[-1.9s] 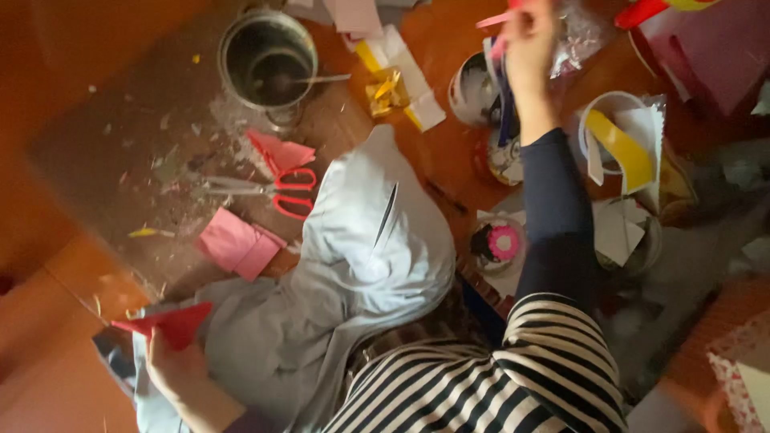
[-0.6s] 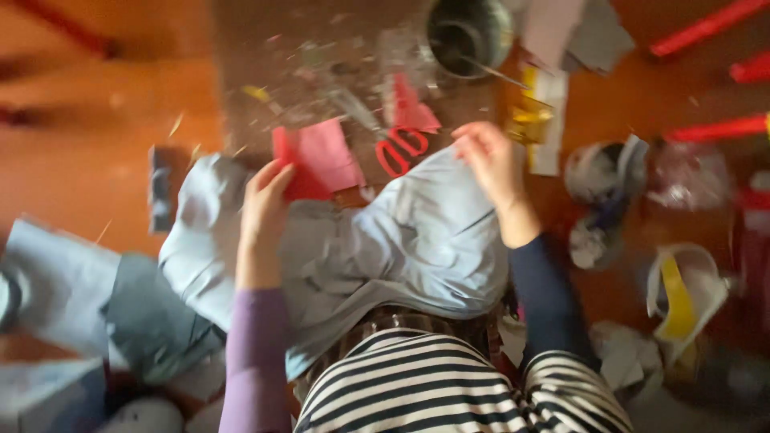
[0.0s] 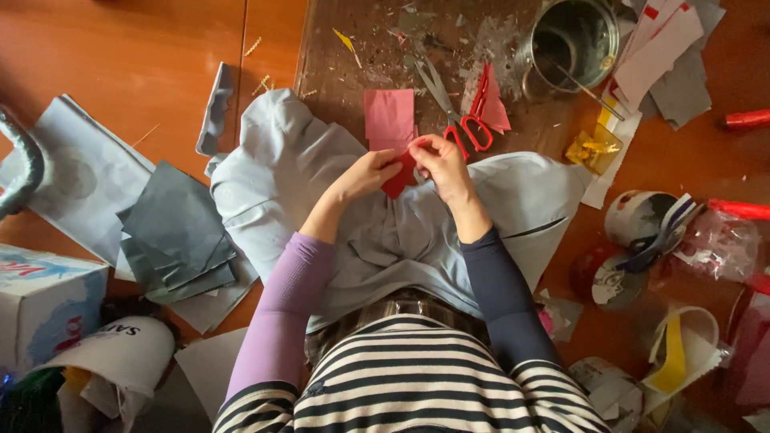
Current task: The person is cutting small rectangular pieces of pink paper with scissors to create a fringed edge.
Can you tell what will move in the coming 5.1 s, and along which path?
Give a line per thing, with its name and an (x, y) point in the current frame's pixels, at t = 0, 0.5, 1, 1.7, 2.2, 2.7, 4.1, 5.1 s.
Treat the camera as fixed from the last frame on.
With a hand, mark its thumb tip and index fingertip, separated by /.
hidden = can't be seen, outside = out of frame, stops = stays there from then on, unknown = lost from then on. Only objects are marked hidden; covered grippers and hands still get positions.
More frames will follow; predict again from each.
red-handled scissors: (454, 115) (454, 115) (454, 115) (454, 115) (454, 115) (454, 115) (454, 115) (428, 135)
folded red paper: (399, 173) (397, 158) (396, 157) (402, 153) (404, 167) (407, 166) (421, 151) (375, 128)
left hand: (400, 167)/(405, 160) (396, 152)/(406, 137) (391, 143)/(400, 138) (393, 149)/(398, 146) (396, 166)/(403, 165) (411, 159)/(407, 176) (400, 159)/(403, 161) (372, 126)/(377, 124)
right hand: (413, 147)/(411, 147) (431, 144)/(427, 135) (424, 147)/(420, 139) (422, 152)/(423, 148) (433, 156)/(428, 156) (426, 152)/(418, 124) (434, 133)/(433, 141) (429, 161)/(429, 140)

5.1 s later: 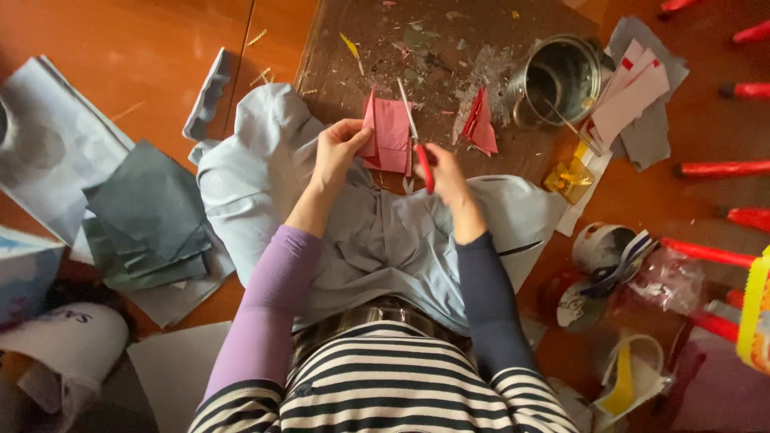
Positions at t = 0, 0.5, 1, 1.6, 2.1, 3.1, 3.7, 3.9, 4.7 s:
red-handled scissors: (417, 144) (389, 168) (389, 167) (387, 168) (391, 169) (447, 111) stops
folded red paper: (369, 130) (371, 142) (374, 137) (369, 142) (372, 140) (385, 140) (340, 136) (348, 138) (460, 94)
left hand: (367, 128)/(372, 127) (375, 132)/(374, 131) (378, 134)/(378, 135) (375, 136)/(368, 137) (379, 140)/(370, 131) (373, 143)/(378, 139) (339, 119)/(346, 124) (350, 124)/(355, 122) (366, 118)/(369, 107)
right hand: (416, 169)/(417, 149) (383, 182)/(382, 166) (376, 172)/(382, 169) (379, 178)/(377, 171) (385, 181)/(384, 168) (390, 154)/(395, 156) (687, 203)/(676, 203) (531, 164)/(526, 167) (469, 113)/(468, 108)

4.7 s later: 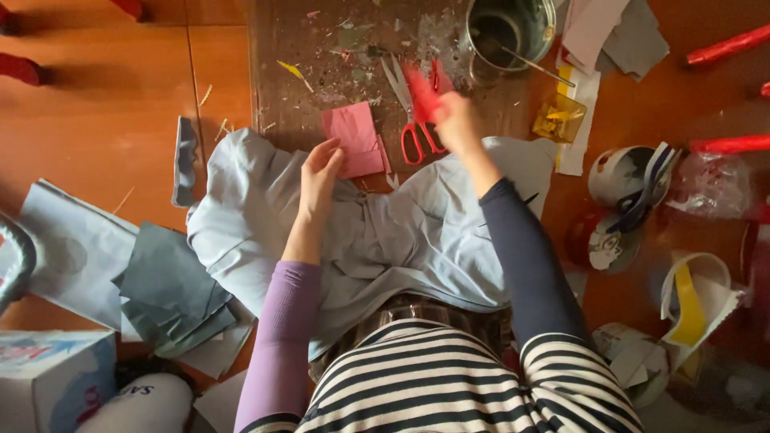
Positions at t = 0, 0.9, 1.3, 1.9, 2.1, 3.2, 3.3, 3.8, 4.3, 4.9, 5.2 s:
folded red paper: (423, 94) (444, 84) (445, 82) (445, 82) (445, 82) (446, 79) (446, 80) (446, 76) (453, 71) (451, 85) (451, 85)
left hand: (339, 151)/(339, 139) (326, 143)/(326, 133) (331, 143)/(330, 132) (331, 141)/(329, 131) (331, 142)/(329, 132) (332, 140)/(330, 129) (333, 140)/(331, 129) (331, 139)/(330, 129) (333, 138)/(331, 128) (334, 143)/(333, 132) (339, 149)/(337, 138)
right hand: (439, 109)/(437, 104) (455, 103)/(462, 91) (438, 100)/(455, 93) (447, 100)/(459, 94) (449, 100)/(459, 93) (448, 99)/(458, 85) (452, 99)/(452, 85) (441, 94)/(452, 90) (457, 89)/(459, 88) (425, 100)/(426, 98) (375, 149)/(369, 127)

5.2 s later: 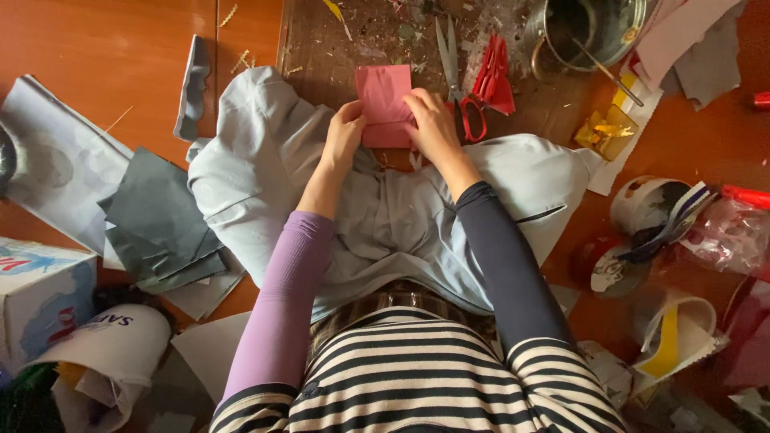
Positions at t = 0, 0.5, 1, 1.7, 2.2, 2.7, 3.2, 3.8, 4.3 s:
square pink paper: (385, 94) (383, 98) (371, 94) (366, 121) (398, 85) (353, 61) (375, 67) (413, 127) (407, 136)
rectangular pink paper sheet: (386, 132) (390, 132) (383, 126) (382, 156) (423, 129) (431, 104) (423, 76) stops
thin pink paper scrap: (416, 122) (417, 116) (504, 100) (758, 235) hidden hidden hidden hidden hidden
left hand: (364, 115)/(363, 102) (368, 121)/(363, 117) (353, 115)/(350, 106) (339, 131)/(336, 121) (367, 106)/(368, 102) (344, 93)/(343, 90) (356, 96)/(352, 90) (393, 117)/(392, 116) (402, 123)/(407, 117)
right hand: (403, 123)/(403, 98) (412, 123)/(416, 103) (495, 96)/(491, 109) (758, 250)/(762, 248) (614, 136)/(613, 140) (427, 127)/(428, 131) (430, 123)/(447, 96) (428, 126)/(430, 130) (430, 121)/(440, 108)

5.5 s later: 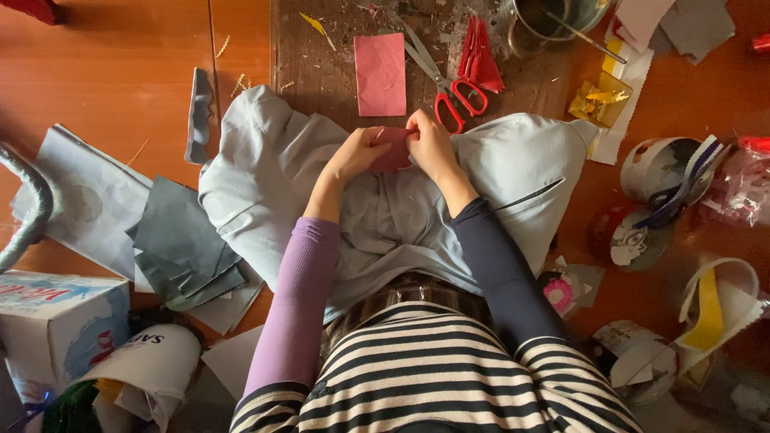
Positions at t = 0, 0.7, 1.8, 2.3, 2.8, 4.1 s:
red-handled scissors: (444, 84) (444, 84) (444, 84) (443, 92) (441, 101) (388, 156)
square pink paper: (389, 149) (387, 140) (385, 107) (354, 100) (343, 93) (354, 106)
left hand: (391, 146)/(398, 141) (385, 133)/(391, 125) (356, 103)/(366, 107) (356, 107)/(356, 102) (341, 101)/(340, 96) (355, 113)/(354, 106)
right hand: (411, 132)/(410, 126) (411, 117)/(406, 116) (418, 110)/(418, 117) (433, 123)/(435, 121) (440, 125)/(450, 94) (378, 168)/(382, 165)

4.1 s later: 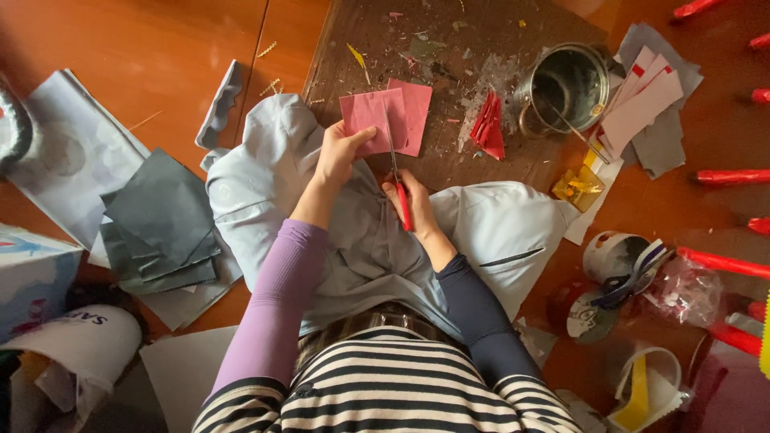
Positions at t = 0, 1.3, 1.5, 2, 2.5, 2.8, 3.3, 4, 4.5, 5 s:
red-handled scissors: (396, 174) (389, 176) (391, 175) (394, 174) (414, 161) (442, 143) (453, 136) stops
square pink paper: (373, 121) (364, 112) (373, 121) (372, 127) (369, 127) (389, 143) (392, 136) (397, 142) (396, 147) (408, 152)
left hand: (373, 128)/(373, 121) (361, 117)/(360, 122) (371, 125)/(373, 125) (376, 130)/(377, 131) (373, 133)/(375, 134) (387, 147)/(384, 137) (387, 143)/(384, 108) (390, 140)/(389, 110) (391, 130)/(392, 107) (407, 135)/(405, 125)
right hand: (384, 184)/(387, 182) (377, 190)/(381, 179) (377, 185)/(383, 178) (380, 182)/(387, 182) (395, 168)/(399, 172) (430, 158)/(449, 141) (423, 160)/(426, 141) (417, 174)/(407, 154) (416, 175)/(405, 160) (413, 154)/(426, 133)

